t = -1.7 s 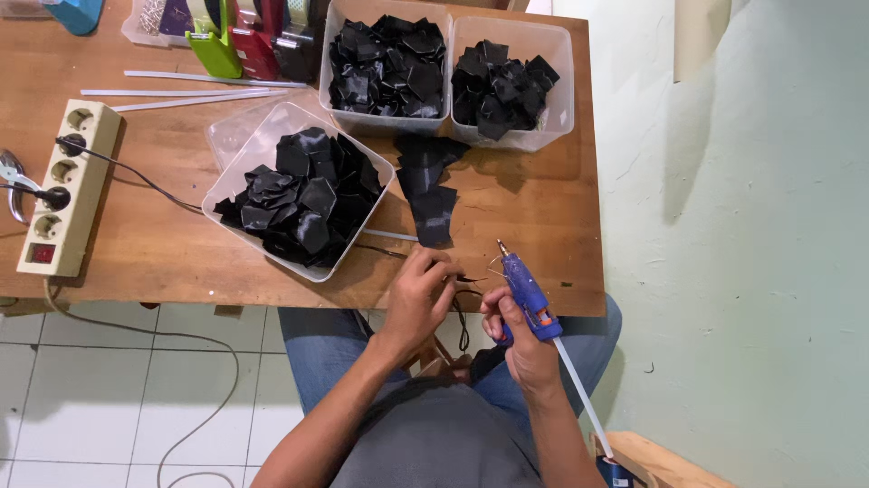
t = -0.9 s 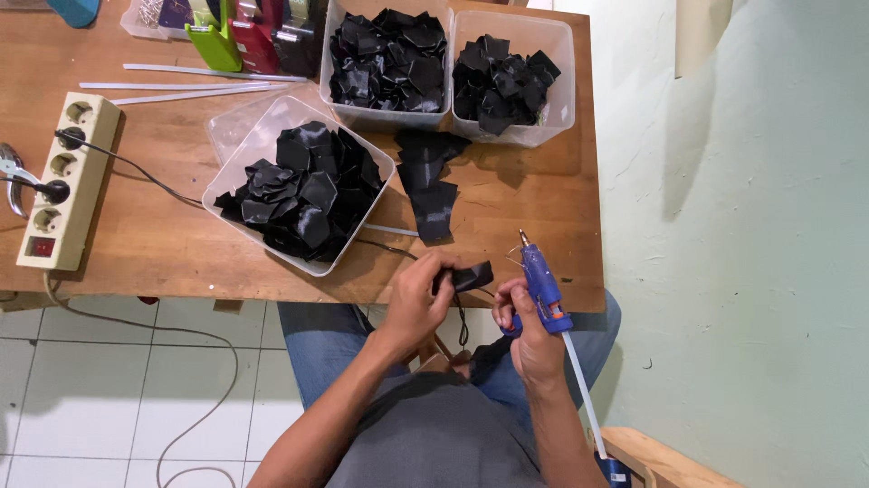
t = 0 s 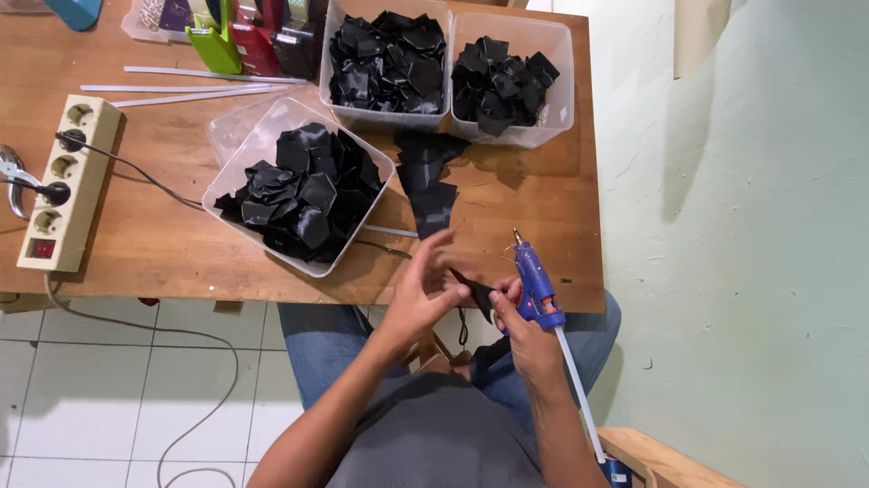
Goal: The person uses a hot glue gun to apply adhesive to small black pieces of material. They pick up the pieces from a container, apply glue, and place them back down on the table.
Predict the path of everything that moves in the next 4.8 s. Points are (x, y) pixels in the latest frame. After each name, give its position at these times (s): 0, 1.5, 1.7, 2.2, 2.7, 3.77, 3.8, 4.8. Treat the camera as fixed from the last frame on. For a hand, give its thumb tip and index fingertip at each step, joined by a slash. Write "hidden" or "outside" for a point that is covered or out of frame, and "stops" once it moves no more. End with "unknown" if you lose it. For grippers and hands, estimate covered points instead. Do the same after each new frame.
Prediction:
blue hot glue gun: (535, 282) (524, 287) (526, 280) (533, 288) (535, 297) (528, 301) (528, 301) (525, 292)
black fabric piece: (477, 293) (443, 274) (452, 280) (466, 292) (470, 304) (465, 296) stops
left hand: (476, 295)/(455, 232) (456, 268)/(454, 262) (469, 276)/(464, 267) (477, 296)/(477, 282) (468, 280)/(467, 306) (481, 297)/(480, 297) (484, 300)/(481, 297) (477, 293)/(478, 292)
right hand: (492, 289)/(507, 297) (502, 292)/(496, 286) (497, 290)/(493, 274) (488, 295)/(492, 287) (492, 295)/(492, 284) (497, 300)/(489, 291) stops

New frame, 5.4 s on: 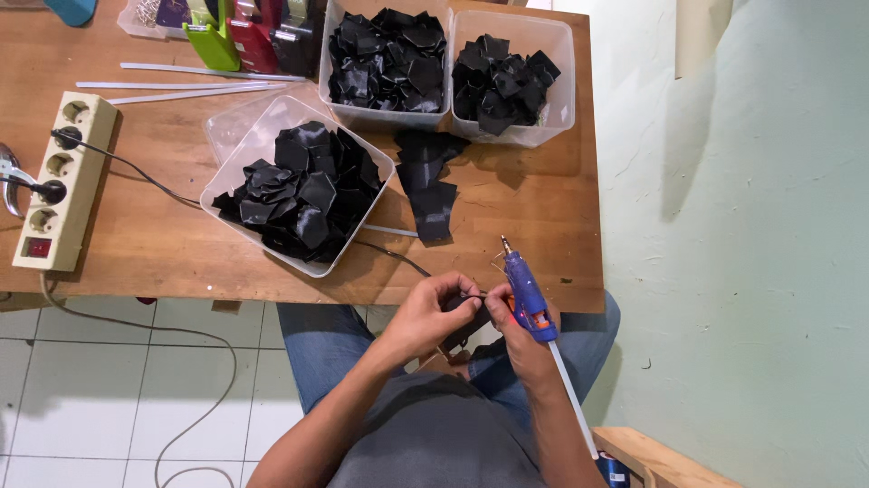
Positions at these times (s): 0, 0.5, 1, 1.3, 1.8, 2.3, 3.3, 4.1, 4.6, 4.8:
left hand: (477, 311)/(479, 306) (476, 314)/(475, 309) (482, 316)/(478, 313) (479, 315)/(473, 314) (482, 314)/(475, 315) (482, 313)/(477, 312) (480, 305)/(480, 306) (475, 300)/(477, 300) (482, 291)/(480, 287) (484, 290)/(485, 288)

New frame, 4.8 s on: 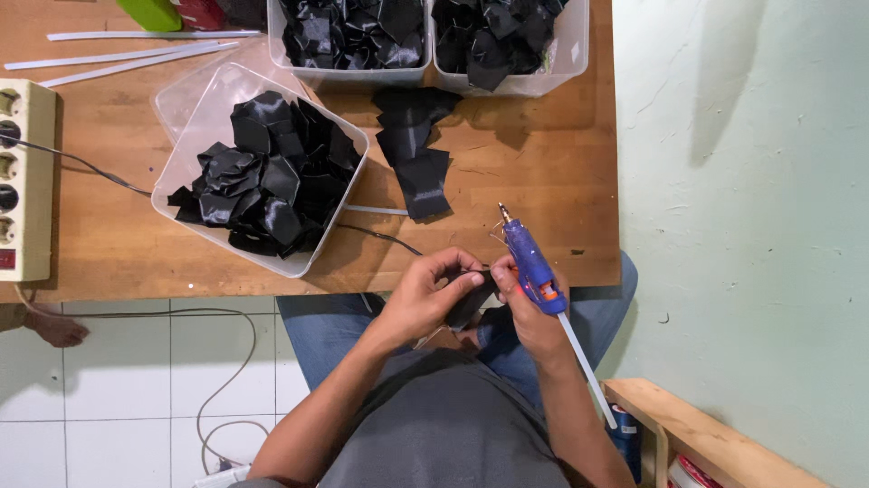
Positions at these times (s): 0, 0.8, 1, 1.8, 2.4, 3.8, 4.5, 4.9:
blue hot glue gun: (531, 263) (531, 274) (533, 273) (534, 274) (509, 302) (522, 302) (521, 289) (519, 288)
black fabric piece: (470, 298) (471, 302) (469, 305) (467, 312) (449, 290) (472, 326) stops
left hand: (480, 281)/(482, 278) (481, 300)/(478, 302) (479, 284)/(460, 321) (468, 284)/(477, 279) (443, 263)/(458, 251) (466, 288)/(476, 305) (483, 303)/(488, 304) (473, 302)/(483, 307)
right hand: (493, 267)/(495, 268) (492, 276)/(493, 280) (495, 273)/(496, 281) (495, 272)/(493, 275) (491, 309)/(507, 307) (485, 297)/(481, 292) (472, 304)/(479, 286) (484, 298)/(487, 293)

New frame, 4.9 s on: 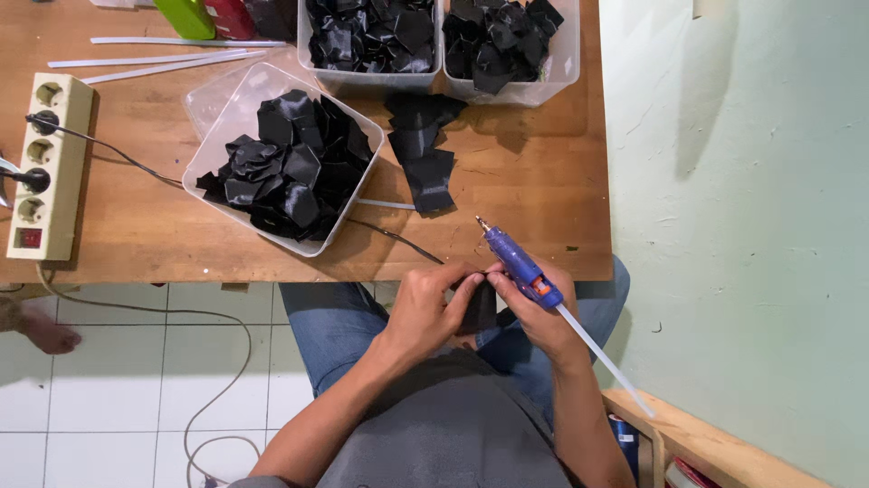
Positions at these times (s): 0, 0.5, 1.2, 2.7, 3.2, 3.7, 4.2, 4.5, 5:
blue hot glue gun: (520, 266) (527, 264) (531, 279) (501, 279) (500, 277) (492, 272) (488, 269) (484, 264) (501, 261)
black fabric piece: (479, 304) (484, 287) (455, 246) (449, 247) (447, 253) (445, 255) (440, 258) (436, 256) (441, 249)
left hand: (478, 276)/(487, 281) (470, 267)/(478, 273) (451, 254)/(453, 251) (451, 260)/(453, 248) (455, 265)/(456, 262) (454, 267)/(453, 270) (448, 267)/(447, 275) (447, 265)/(448, 273) (448, 255)/(447, 264)
right hand: (488, 275)/(490, 270) (489, 282)/(498, 259) (505, 273)/(500, 267) (475, 283)/(471, 263) (472, 279)/(469, 272) (466, 278)/(462, 276) (461, 275)/(458, 275) (456, 270)/(453, 271) (472, 265)/(468, 262)

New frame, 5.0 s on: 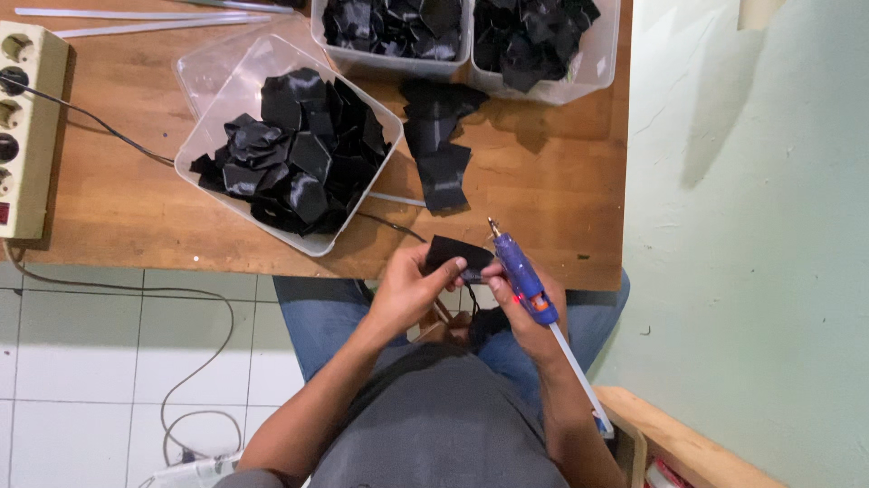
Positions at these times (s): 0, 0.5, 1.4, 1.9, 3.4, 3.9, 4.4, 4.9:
blue hot glue gun: (523, 277) (528, 288) (536, 292) (538, 285) (557, 276) (528, 297) (541, 283) (548, 294)
black fabric piece: (458, 258) (463, 264) (472, 271) (477, 276) (475, 250) (477, 247) (471, 254) (492, 258)
left hand: (463, 262)/(462, 272) (468, 274)/(467, 281) (478, 287)/(477, 288) (491, 289)/(489, 286) (465, 259)/(466, 252) (460, 255)/(471, 242) (459, 259)/(467, 254) (484, 276)/(487, 266)
right hand: (492, 278)/(488, 274) (496, 289)/(490, 278) (495, 295)/(497, 288) (495, 292)/(502, 289) (530, 273)/(521, 261) (516, 301)/(519, 306) (516, 286)/(512, 279) (500, 283)/(511, 280)

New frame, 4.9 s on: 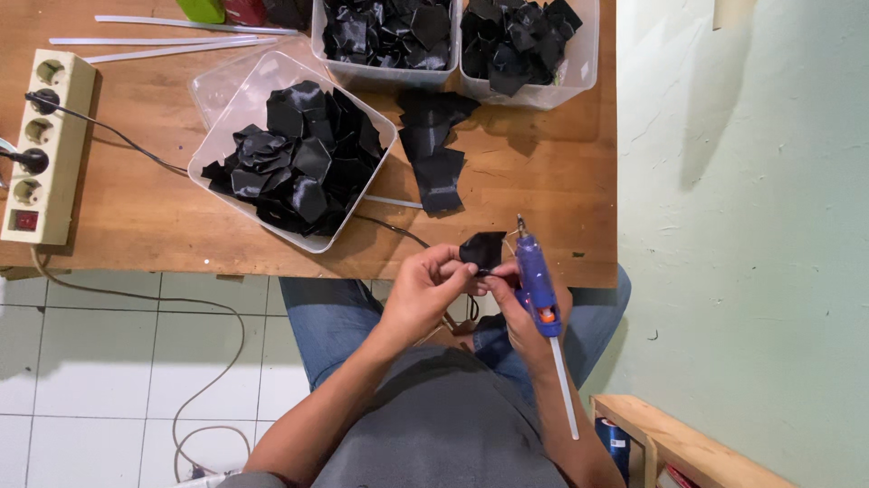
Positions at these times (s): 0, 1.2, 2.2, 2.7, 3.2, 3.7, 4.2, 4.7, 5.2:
blue hot glue gun: (536, 282) (551, 264) (576, 215) (577, 216) (575, 214) (578, 221) (553, 237) (545, 261) (533, 278)
black fabric piece: (439, 182) (439, 182) (436, 170) (439, 177) (435, 180) (460, 234) (486, 262) (457, 244) (460, 246)
left hand: (475, 268)/(478, 259) (340, 182)/(333, 186) (427, 190)/(430, 190) (421, 193)/(423, 196) (414, 194)/(417, 196) (431, 241)/(461, 226) (463, 270)/(478, 240) (459, 242)/(454, 230) (455, 248)/(458, 231)
right hand: (490, 274)/(500, 270) (518, 268)/(510, 266) (555, 217)/(541, 214) (555, 215)/(541, 214) (554, 216)/(541, 214) (558, 223)/(542, 227) (505, 258)/(522, 248) (530, 267)/(514, 262) (521, 276)/(511, 291)

